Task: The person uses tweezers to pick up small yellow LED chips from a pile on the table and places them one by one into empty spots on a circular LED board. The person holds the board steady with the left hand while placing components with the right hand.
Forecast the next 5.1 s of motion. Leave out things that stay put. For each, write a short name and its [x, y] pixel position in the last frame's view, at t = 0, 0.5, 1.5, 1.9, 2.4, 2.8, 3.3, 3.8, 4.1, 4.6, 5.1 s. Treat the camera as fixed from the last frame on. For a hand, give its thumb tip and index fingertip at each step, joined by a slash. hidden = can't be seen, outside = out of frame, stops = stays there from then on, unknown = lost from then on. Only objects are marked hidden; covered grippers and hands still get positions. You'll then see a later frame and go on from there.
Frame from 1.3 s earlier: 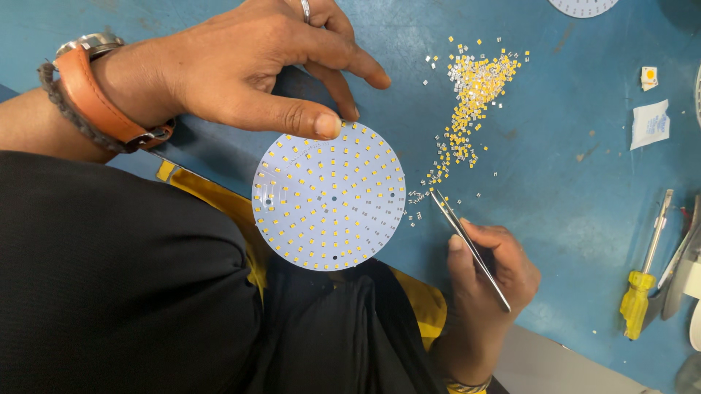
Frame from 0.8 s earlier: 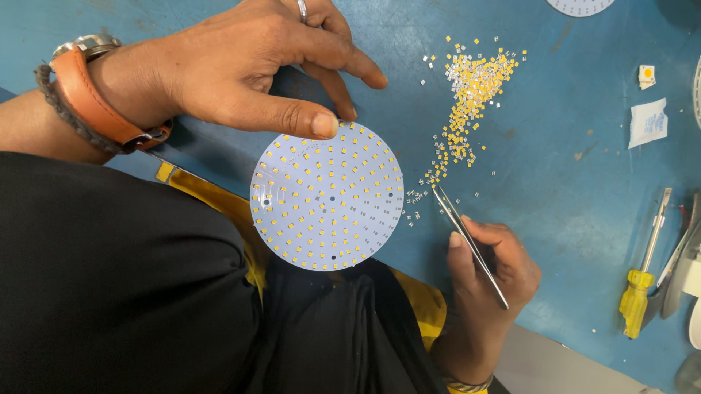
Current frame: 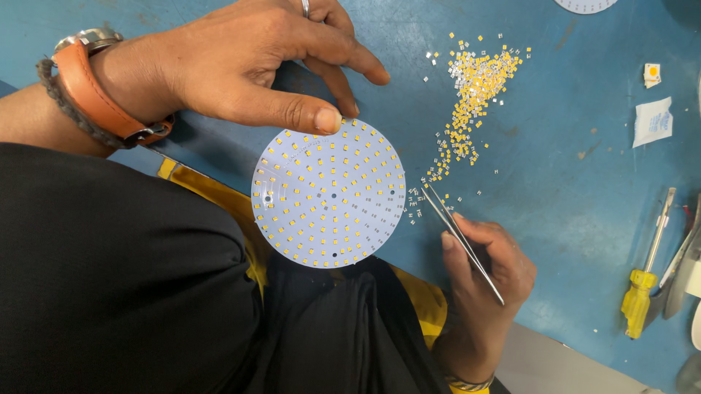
metal tweezers: [464, 244] [433, 265] [488, 254] [424, 250] [453, 248] [502, 259] [495, 256] [433, 275] [433, 254] [525, 224] [493, 246]
small yellow LED chip: [426, 186] [367, 221] [368, 226] hidden hidden hidden hidden hidden hidden hidden hidden
small yellow LED chip: hidden [448, 191] [446, 196] [358, 207] hidden hidden hidden hidden hidden hidden hidden
small yellow LED chip: hidden [443, 203] [443, 203] [443, 203] [443, 203] [443, 203] [445, 205] [369, 228] [356, 220] hidden hidden
right hand: [448, 233]/[461, 223] [411, 255]/[428, 248] [472, 241]/[484, 228] [401, 249]/[410, 230] [433, 237]/[441, 222] [486, 243]/[497, 235] [479, 244]/[490, 233] [415, 264]/[431, 258] [413, 246]/[425, 236] [503, 210]/[514, 202] [474, 228]/[485, 219]

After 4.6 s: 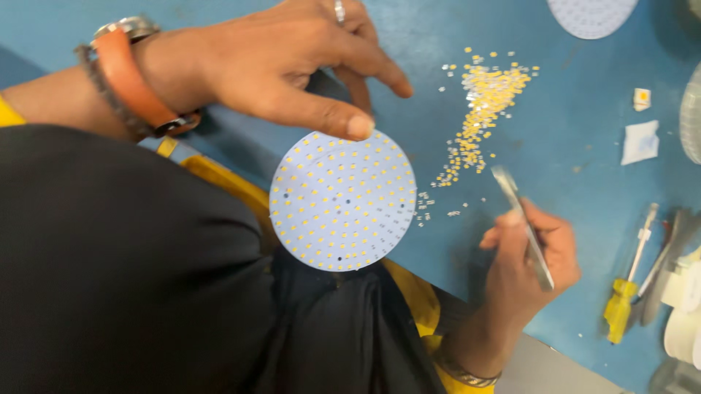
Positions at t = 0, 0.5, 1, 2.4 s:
metal tweezers: [524, 228] [492, 248] [488, 238] [494, 235]
right hand: [503, 214]/[514, 207] [474, 230]/[485, 222] [474, 226]/[486, 217] [480, 221]/[490, 211]

